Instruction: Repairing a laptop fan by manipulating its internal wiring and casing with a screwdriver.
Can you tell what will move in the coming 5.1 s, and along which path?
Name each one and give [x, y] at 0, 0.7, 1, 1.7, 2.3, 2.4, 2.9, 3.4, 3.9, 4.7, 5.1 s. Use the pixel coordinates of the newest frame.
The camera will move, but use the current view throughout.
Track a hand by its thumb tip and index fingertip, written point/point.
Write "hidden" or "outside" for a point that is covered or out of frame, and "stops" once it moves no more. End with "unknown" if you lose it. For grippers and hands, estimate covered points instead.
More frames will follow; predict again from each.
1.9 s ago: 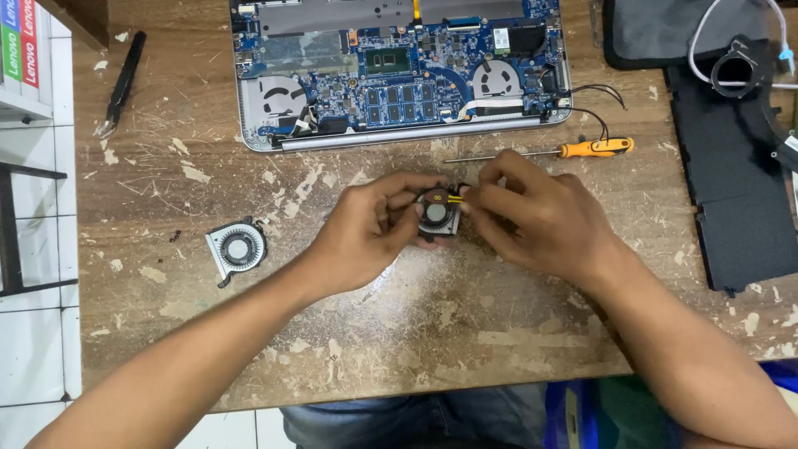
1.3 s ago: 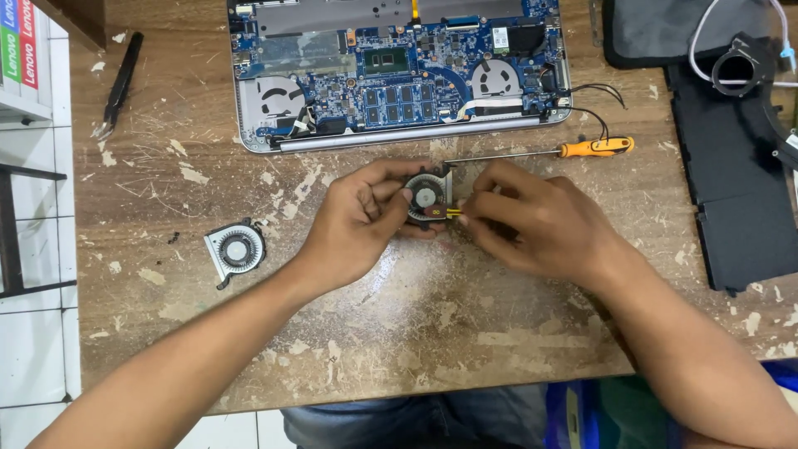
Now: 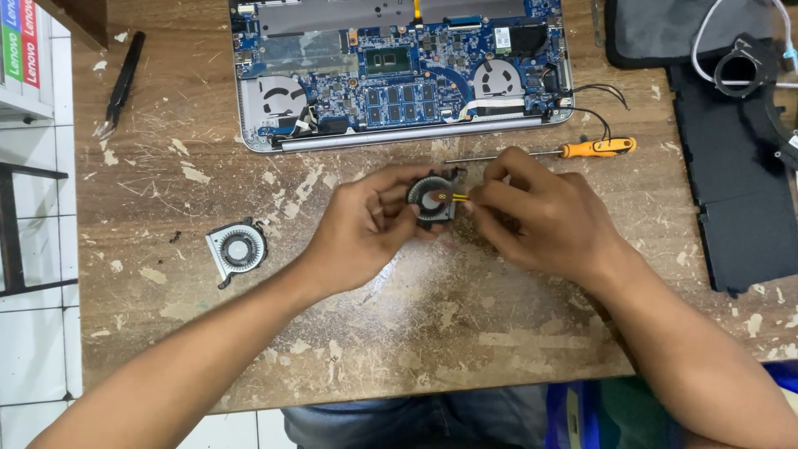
small silver and black laptop fan: [433, 200] [435, 205] [427, 194] [439, 221] [430, 191] [431, 194] [436, 206] [433, 200] [435, 207] stops
small yellow-handled brush: [458, 197] [456, 197] [449, 213] [448, 209] [456, 200] [457, 198] [457, 196] [461, 196] [454, 199] stops
left hand: [419, 213]/[437, 172] [418, 209]/[445, 173] [404, 198]/[427, 163] [422, 221]/[448, 192] [417, 209]/[430, 160] [417, 211]/[435, 164] [422, 214]/[448, 172] [419, 211]/[440, 170] [425, 218]/[450, 177] [421, 209]/[447, 175] [419, 209]/[444, 177]
right hand: [478, 207]/[485, 212] [476, 204]/[484, 212] [466, 220]/[478, 225] [469, 213]/[478, 223] [475, 210]/[482, 213] stops

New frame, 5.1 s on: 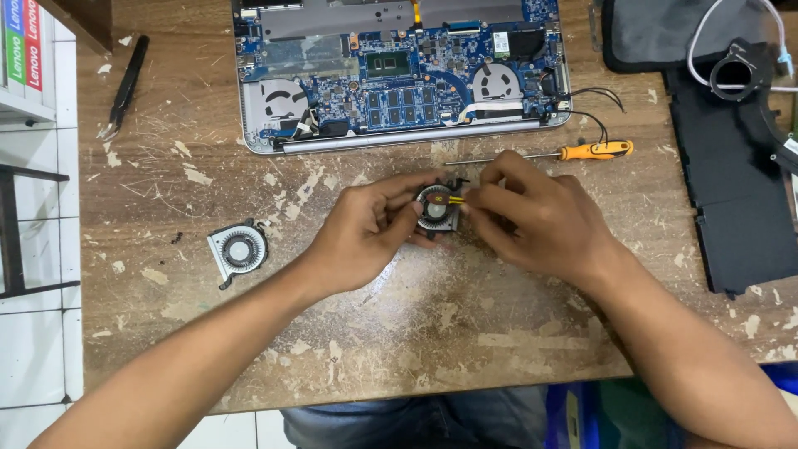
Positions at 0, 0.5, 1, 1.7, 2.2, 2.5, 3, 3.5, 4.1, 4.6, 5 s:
small silver and black laptop fan: [436, 208] [437, 209] [435, 206] [432, 208] [430, 197] [428, 193] [427, 191] [444, 209] [434, 212] [433, 232] [432, 231]
small yellow-handled brush: [454, 200] [452, 203] [448, 219] [457, 197] [457, 194] [451, 215] [471, 236] [497, 194] [483, 220] [483, 212] [485, 234]
left hand: [419, 210]/[443, 178] [418, 221]/[444, 177] [417, 215]/[443, 174] [414, 206]/[437, 175] [410, 196]/[433, 168] [411, 195]/[426, 164] [409, 194]/[420, 164] [427, 227]/[439, 237] [438, 243]/[433, 209] [437, 253]/[443, 210] [437, 254]/[442, 210]
right hand: [475, 205]/[482, 213] [472, 212]/[481, 217] [465, 221]/[478, 230] [477, 207]/[482, 209] [476, 205]/[481, 205] [467, 222]/[475, 224] [472, 240]/[486, 239] [484, 197]/[497, 198] [492, 226]/[490, 223] [481, 216]/[497, 223] [474, 237]/[493, 242]

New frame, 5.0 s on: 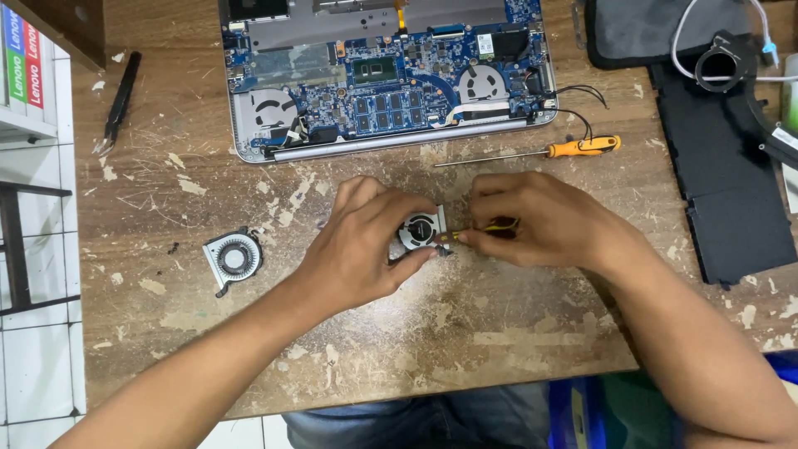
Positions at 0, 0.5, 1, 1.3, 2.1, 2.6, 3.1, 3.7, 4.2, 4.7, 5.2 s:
small yellow-handled brush: [475, 232] [470, 201] [462, 217] [472, 237] [478, 255] [469, 233] [457, 198] [455, 194] [455, 209] [446, 191] [457, 224]
left hand: [428, 254]/[431, 210] [426, 251]/[429, 210] [425, 252]/[422, 198] [425, 252]/[425, 196] [432, 260]/[427, 188] [423, 247]/[423, 183] stops
right hand: [464, 236]/[483, 240] [464, 205]/[477, 211] [463, 220]/[478, 225] [473, 239]/[486, 248] [480, 256]/[494, 262] [464, 237]/[483, 236] [458, 204]/[471, 210] [455, 202]/[470, 207] [451, 213]/[469, 219] [445, 198]/[460, 202] [451, 228]/[473, 229]

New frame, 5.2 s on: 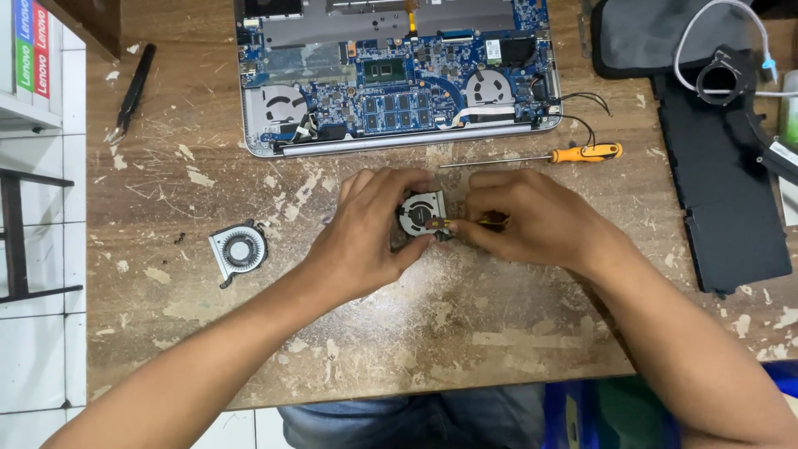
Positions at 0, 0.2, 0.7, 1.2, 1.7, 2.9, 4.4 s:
small yellow-handled brush: [460, 224] [461, 220] [440, 206] [437, 209] [438, 209] [433, 202] [427, 203]
left hand: [423, 240]/[429, 180] [425, 242]/[432, 184] [427, 242]/[432, 181] [429, 243]/[432, 177] [429, 243]/[431, 180] [427, 239]/[429, 169] [422, 239]/[420, 159]
right hand: [454, 227]/[476, 230] [452, 224]/[471, 228] [441, 215]/[451, 217] [438, 215]/[449, 221] [441, 216]/[454, 219] [441, 209]/[452, 213] [439, 212]/[449, 216]

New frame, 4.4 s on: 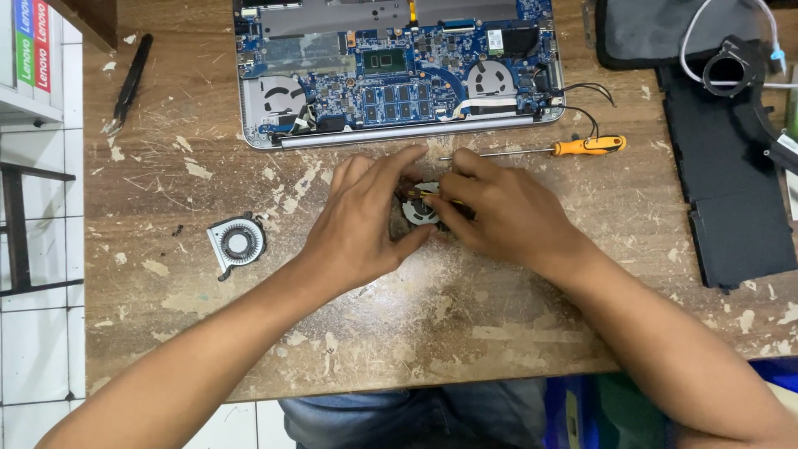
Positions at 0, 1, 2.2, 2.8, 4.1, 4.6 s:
small yellow-handled brush: [428, 196] [428, 200] [432, 213] [441, 220] [424, 214] [451, 224]
left hand: [422, 232]/[420, 150] [426, 234]/[425, 157] [426, 233]/[426, 160] [426, 231]/[434, 168] [418, 243]/[420, 205] [417, 242]/[424, 200]
right hand: [440, 204]/[449, 209] [442, 208]/[448, 212] [439, 220]/[455, 224] [443, 223]/[457, 228] [434, 219]/[447, 223] [452, 229]/[470, 225]

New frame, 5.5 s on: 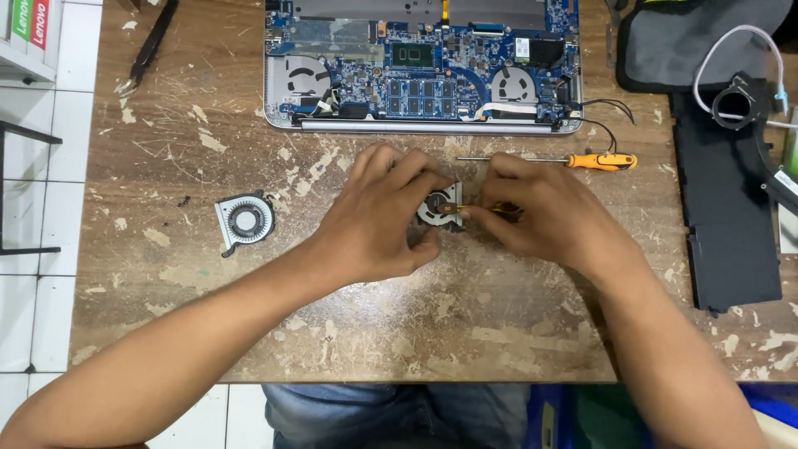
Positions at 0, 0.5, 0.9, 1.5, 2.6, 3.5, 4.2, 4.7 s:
small yellow-handled brush: [469, 210] [463, 222] [467, 223] [464, 223] [470, 214] [472, 194] [466, 189] [465, 186]
left hand: [428, 235]/[439, 194] [427, 235]/[439, 192] [426, 234]/[440, 192] [438, 235]/[440, 188] [441, 234]/[443, 185] [440, 233]/[442, 184] [440, 233]/[443, 176] [436, 231]/[448, 163]
right hand: [473, 215]/[492, 219] [461, 227]/[484, 228] [465, 227]/[484, 233] [463, 230]/[485, 231] [466, 219]/[481, 219] [479, 200]/[486, 207] [468, 199]/[479, 201] [469, 193]/[482, 196]

